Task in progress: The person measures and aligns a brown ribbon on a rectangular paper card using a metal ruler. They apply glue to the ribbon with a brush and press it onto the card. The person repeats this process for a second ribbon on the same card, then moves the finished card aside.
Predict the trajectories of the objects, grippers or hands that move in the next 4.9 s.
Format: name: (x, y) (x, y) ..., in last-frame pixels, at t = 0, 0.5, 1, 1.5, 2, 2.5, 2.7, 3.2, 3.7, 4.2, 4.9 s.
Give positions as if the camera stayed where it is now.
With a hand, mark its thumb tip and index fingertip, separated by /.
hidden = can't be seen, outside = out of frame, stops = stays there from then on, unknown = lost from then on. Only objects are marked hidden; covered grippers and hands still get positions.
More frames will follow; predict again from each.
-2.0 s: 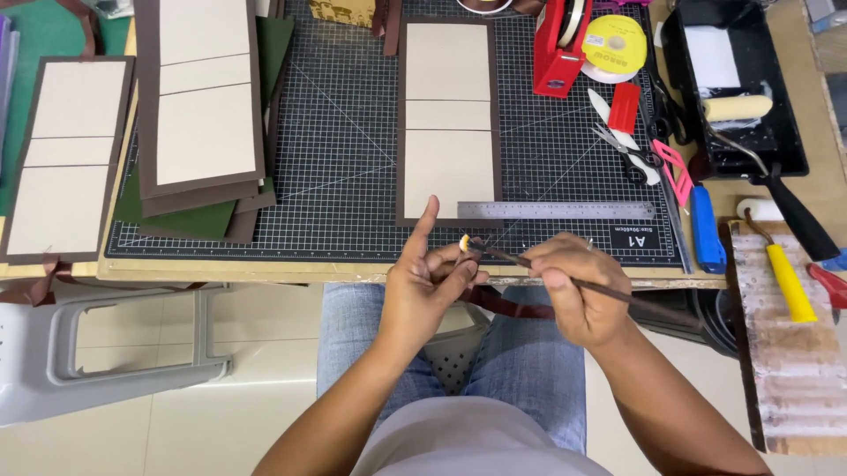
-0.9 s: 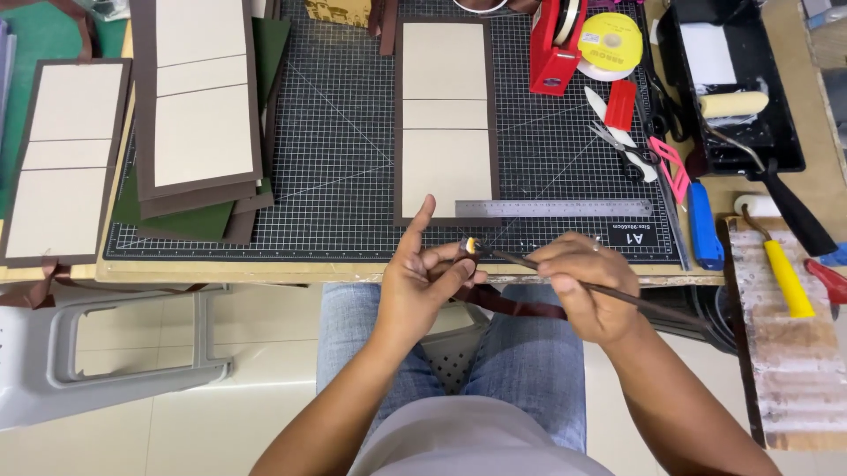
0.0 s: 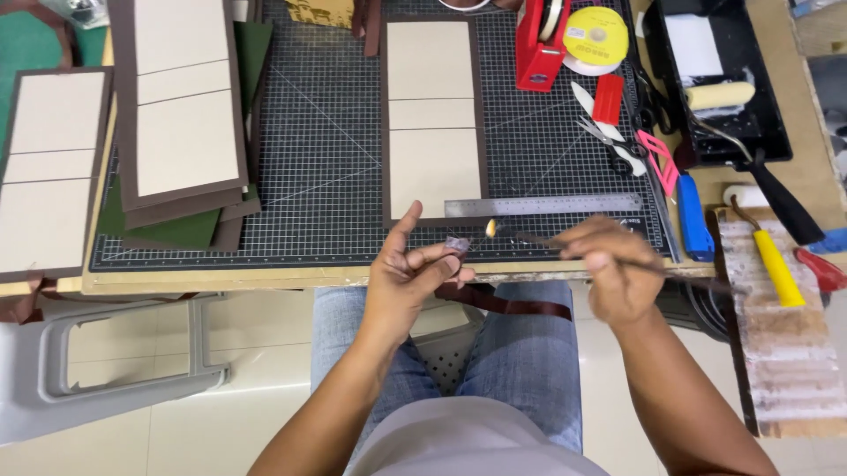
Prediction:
long thin glue brush: (611, 258) (747, 156) (724, 178) stops
brown ribbon strip: (495, 303) (504, 298) (505, 295) (475, 298) (451, 298) (443, 292) (444, 286) stops
left hand: (450, 267)/(420, 210) (455, 271)/(407, 198) (466, 281)/(403, 197) (465, 305)/(394, 197) (423, 276)/(372, 204) (390, 253)/(347, 207) (394, 252)/(367, 208) (407, 236)/(396, 196) (407, 233)/(400, 193) (405, 232)/(402, 191) (411, 237)/(419, 193)
right hand: (596, 249)/(575, 247) (756, 156)/(746, 159) (675, 188)/(684, 195) (473, 296)/(434, 274) (448, 280)/(450, 276) (437, 254)/(442, 257) (435, 245)/(440, 250) (435, 237)/(441, 242) stops

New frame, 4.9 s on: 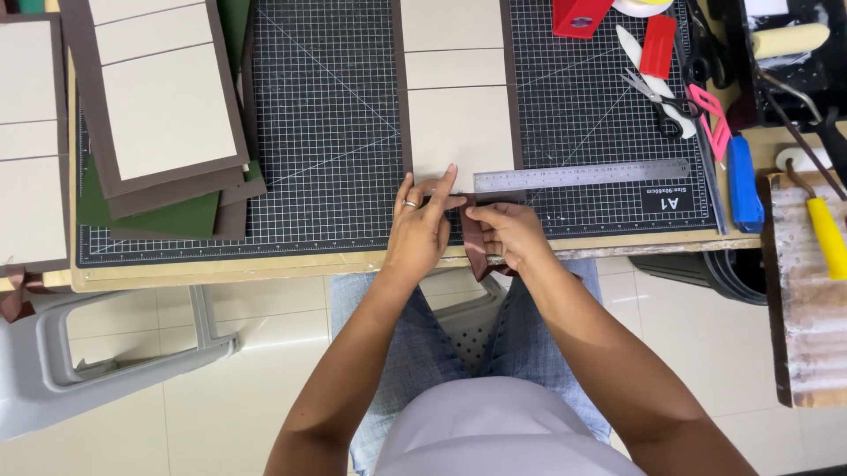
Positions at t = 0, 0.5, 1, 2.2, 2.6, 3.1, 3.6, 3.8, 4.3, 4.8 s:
brown ribbon strip: (478, 264) (477, 263) (477, 264) (477, 264) (477, 264) (471, 265) (474, 269) (472, 266) (469, 250) (469, 250)
left hand: (440, 215)/(452, 168) (441, 215)/(452, 167) (435, 211)/(438, 161) (448, 222)/(448, 169) (448, 222)/(451, 169) (446, 223)/(449, 171) (458, 266)/(468, 220) (464, 275)/(472, 230) (460, 249)/(446, 196) (417, 230)/(381, 188)
right hand: (466, 210)/(475, 217) (469, 209)/(478, 217) (479, 221)/(493, 215) (475, 224)/(494, 216) (473, 224)/(493, 215) (488, 240)/(496, 233) (497, 297)/(510, 263) (475, 310)/(474, 281) (605, 88)/(607, 84) outside

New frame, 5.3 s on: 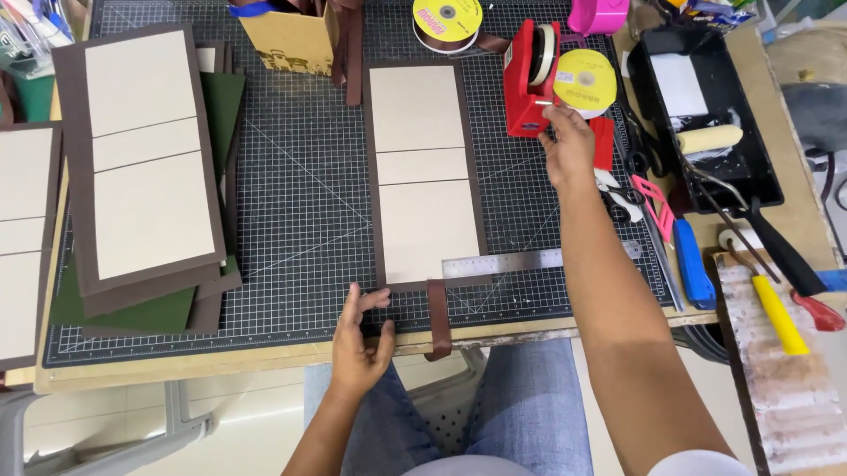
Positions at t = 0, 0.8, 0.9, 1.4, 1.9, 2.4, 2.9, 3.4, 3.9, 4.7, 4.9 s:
small piece of tape: (544, 103) hidden hidden hidden (433, 301) (430, 297) (434, 286) (436, 282) (436, 284) (437, 281) hidden
left hand: (388, 323)/(349, 285) (391, 326)/(364, 280) (389, 324)/(365, 280) (408, 299)/(373, 244) (431, 308)/(418, 245) (413, 302)/(367, 238) (418, 290)/(372, 239) (424, 284)/(390, 236) (424, 287)/(388, 236) (425, 283)/(363, 238) (415, 280)/(362, 238)
right hand: (544, 111)/(552, 108) (512, 271)/(517, 228) (518, 273)/(526, 232) (462, 312)/(454, 282) (449, 333)/(441, 300) (444, 310)/(445, 290) (449, 281)/(452, 278) (449, 273)/(454, 272) (448, 277)/(454, 276) (450, 277)/(467, 253) (458, 271)/(470, 250)

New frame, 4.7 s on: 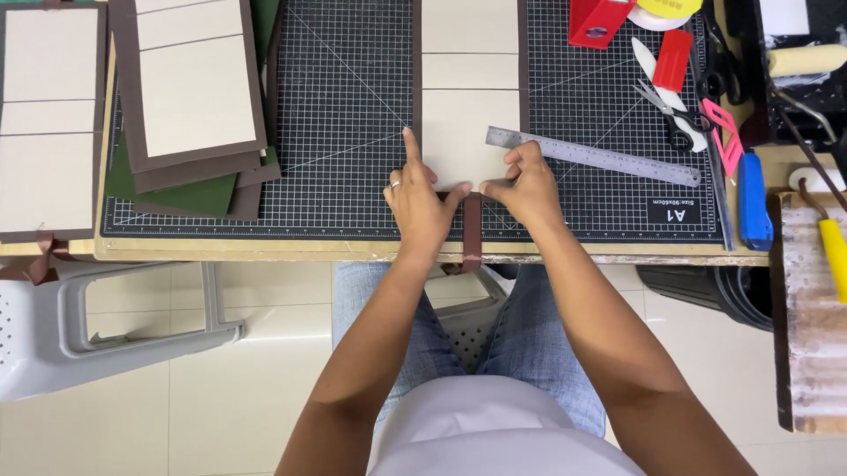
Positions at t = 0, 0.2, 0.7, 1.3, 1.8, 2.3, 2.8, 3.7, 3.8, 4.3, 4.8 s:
brown ribbon strip: (472, 249) (472, 249) (472, 249) (472, 249) (472, 249) (455, 254) (431, 270) (327, 153) outside outside outside
cream card with brown border: (470, 78) (470, 78) (470, 78) (470, 78) (470, 78) (473, 82) (473, 145) (511, 35) (536, 16) (472, 94) (477, 87)
metal ruler: (593, 156) (593, 156) (593, 156) (593, 161) (666, 141) (666, 141) (666, 141) (666, 141) (666, 141) (666, 141) (641, 133)
left hand: (462, 191)/(404, 136) (451, 188)/(403, 136) (454, 190)/(403, 138) (416, 193)/(387, 146) (414, 201)/(381, 154) (423, 186)/(372, 149) (384, 205)/(318, 155) (293, 199)/outside (350, 199)/(108, 67) (456, 232)/(437, 156) (462, 217)/(438, 148)
right hand: (488, 189)/(509, 165) (496, 184)/(512, 162) (480, 192)/(505, 164) (574, 159)/(587, 145) (571, 159)/(582, 149) (510, 165)/(520, 158) (500, 246)/(497, 244) outside outside (566, 63)/(578, 59) (636, 163)/(652, 129)

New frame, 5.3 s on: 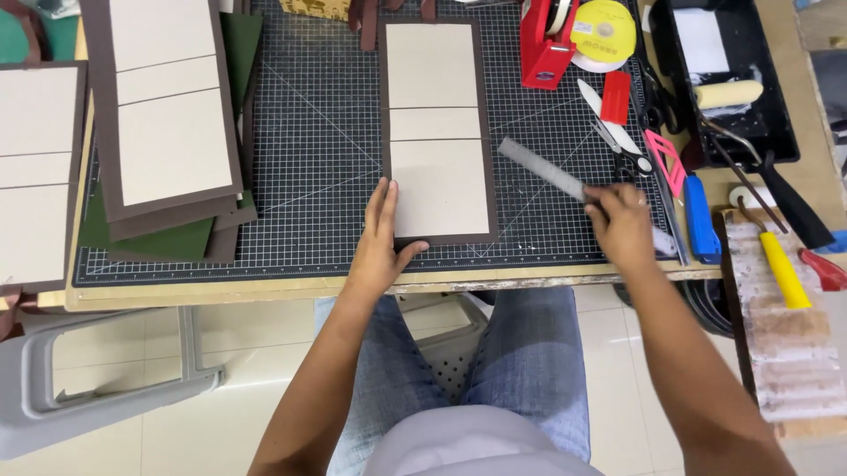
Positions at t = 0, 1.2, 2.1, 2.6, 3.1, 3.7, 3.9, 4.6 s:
metal ruler: (585, 194) (539, 230) (550, 227) stops
left hand: (426, 246)/(394, 181) (434, 242)/(436, 200) stops
right hand: (588, 211)/(588, 192) (556, 240)/(547, 215) (555, 233)/(555, 217) stops

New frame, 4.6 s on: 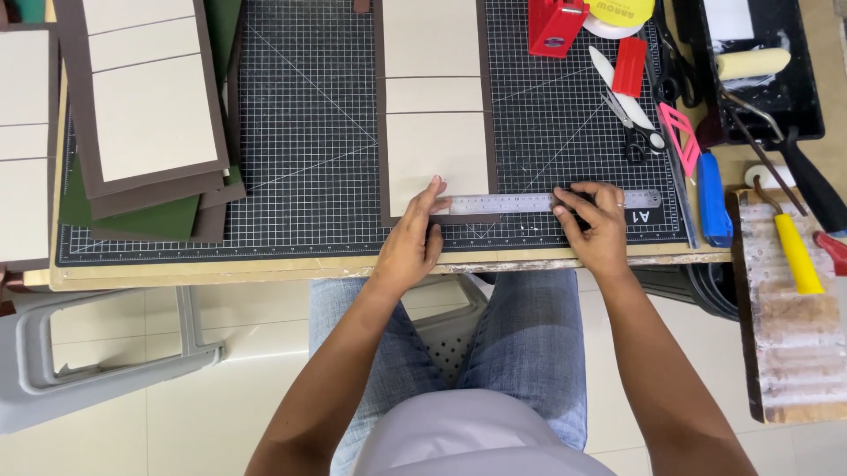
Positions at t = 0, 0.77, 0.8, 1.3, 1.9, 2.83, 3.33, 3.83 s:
brown ribbon strip: (361, 7) (361, 7) (361, 7) (361, 7) (361, 7) outside outside hidden
left hand: (434, 229)/(437, 178) (434, 229)/(434, 178) (433, 229)/(434, 178) (407, 214)/(392, 165) (333, 185)/(279, 141) (331, 187)/(278, 138) (332, 187)/(275, 137) (351, 183)/(299, 132)
right hand: (558, 207)/(556, 192) (557, 210)/(560, 189) (557, 210)/(560, 189) (588, 186)/(593, 170) outside outside outside outside

